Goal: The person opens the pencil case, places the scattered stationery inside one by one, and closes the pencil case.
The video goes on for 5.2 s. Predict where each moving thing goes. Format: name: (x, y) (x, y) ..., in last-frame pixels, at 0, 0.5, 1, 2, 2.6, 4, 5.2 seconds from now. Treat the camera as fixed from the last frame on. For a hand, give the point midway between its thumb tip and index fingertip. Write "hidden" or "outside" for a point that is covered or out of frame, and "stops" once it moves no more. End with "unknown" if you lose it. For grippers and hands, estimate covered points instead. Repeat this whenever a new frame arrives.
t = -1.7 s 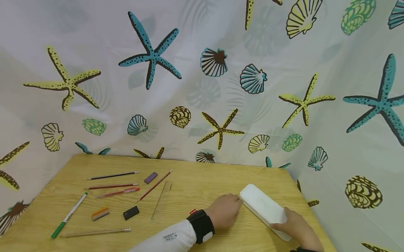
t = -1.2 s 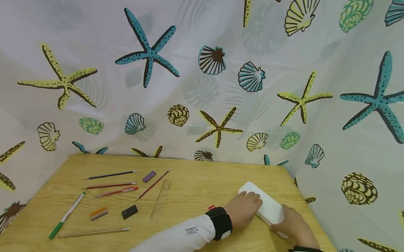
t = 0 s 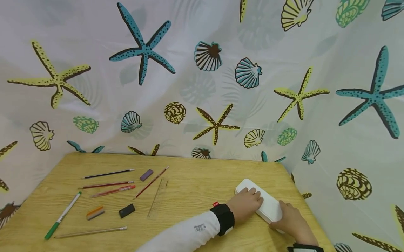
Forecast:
white pencil case: (263, 204) (264, 205) (264, 204) (266, 206) (266, 207) (271, 198) (266, 200)
left hand: (257, 199) (257, 199) (258, 198) (256, 201) (255, 201) (259, 179) (251, 185)
right hand: (272, 209) (272, 210) (273, 210) (279, 210) (280, 209) (283, 216) (283, 218)

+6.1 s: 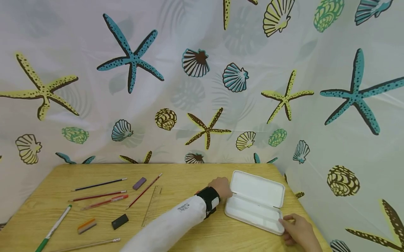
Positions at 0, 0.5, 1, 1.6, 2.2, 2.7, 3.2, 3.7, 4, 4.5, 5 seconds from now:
white pencil case: (256, 202) (250, 199) (227, 188) (216, 185) stops
clear plastic ruler: (151, 206) (151, 206) (151, 206) (151, 206) (151, 206) (151, 206) (151, 206) (151, 206) (151, 206) (151, 206) (139, 199)
left hand: (227, 189) (222, 193) (202, 185) (193, 185) (193, 186) (193, 186) (193, 186) (192, 187) (186, 178) (157, 182) (157, 193)
right hand: (279, 215) (273, 213) (250, 198) (239, 190) (239, 188) (240, 188) (241, 183) (240, 187) (240, 188) stops

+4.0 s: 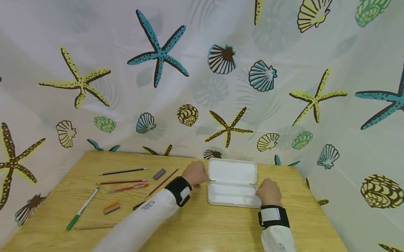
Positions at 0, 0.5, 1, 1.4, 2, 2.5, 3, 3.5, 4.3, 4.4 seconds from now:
clear plastic ruler: (173, 193) (173, 193) (166, 193) (171, 192) (174, 191) (177, 187) (182, 185) (202, 173) (237, 187) (237, 188)
left hand: (204, 175) (176, 176) (175, 187) (177, 188) (180, 190) (181, 184) (184, 181) (201, 171) (237, 186) (237, 188)

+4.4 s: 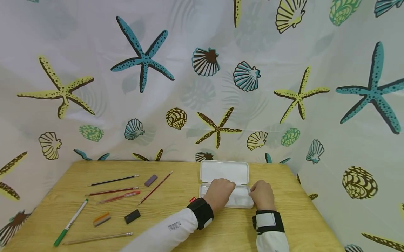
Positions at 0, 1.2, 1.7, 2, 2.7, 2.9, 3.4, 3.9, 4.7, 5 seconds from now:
red pencil with eraser tip: (156, 188) (156, 188) (156, 188) (156, 188) (156, 188) (156, 188) (159, 183) (158, 185) (166, 185) (172, 181)
left hand: (229, 186) (227, 195) (231, 186) (217, 174) (161, 173) (159, 176) (163, 177) (166, 179) (170, 180) (176, 178)

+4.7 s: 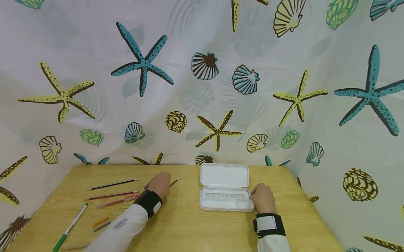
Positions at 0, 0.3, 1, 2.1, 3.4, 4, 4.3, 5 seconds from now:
red pencil with eraser tip: (164, 189) (170, 186) (216, 175) (224, 195) (234, 195) hidden hidden hidden
left hand: (169, 183) (176, 181) (217, 173) (227, 192) (229, 197) (212, 181) (186, 169) (156, 171)

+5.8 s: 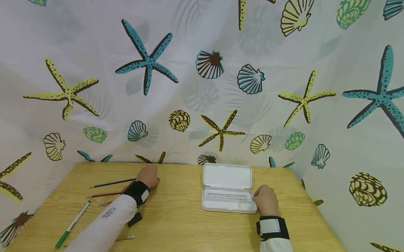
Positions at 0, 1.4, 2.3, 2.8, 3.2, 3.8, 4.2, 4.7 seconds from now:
purple eraser: (157, 181) (163, 181) (209, 188) (216, 201) (216, 203) (214, 204) (215, 205) (211, 204)
left hand: (160, 176) (166, 178) (207, 187) (215, 198) (216, 199) (213, 200) (214, 199) (208, 189)

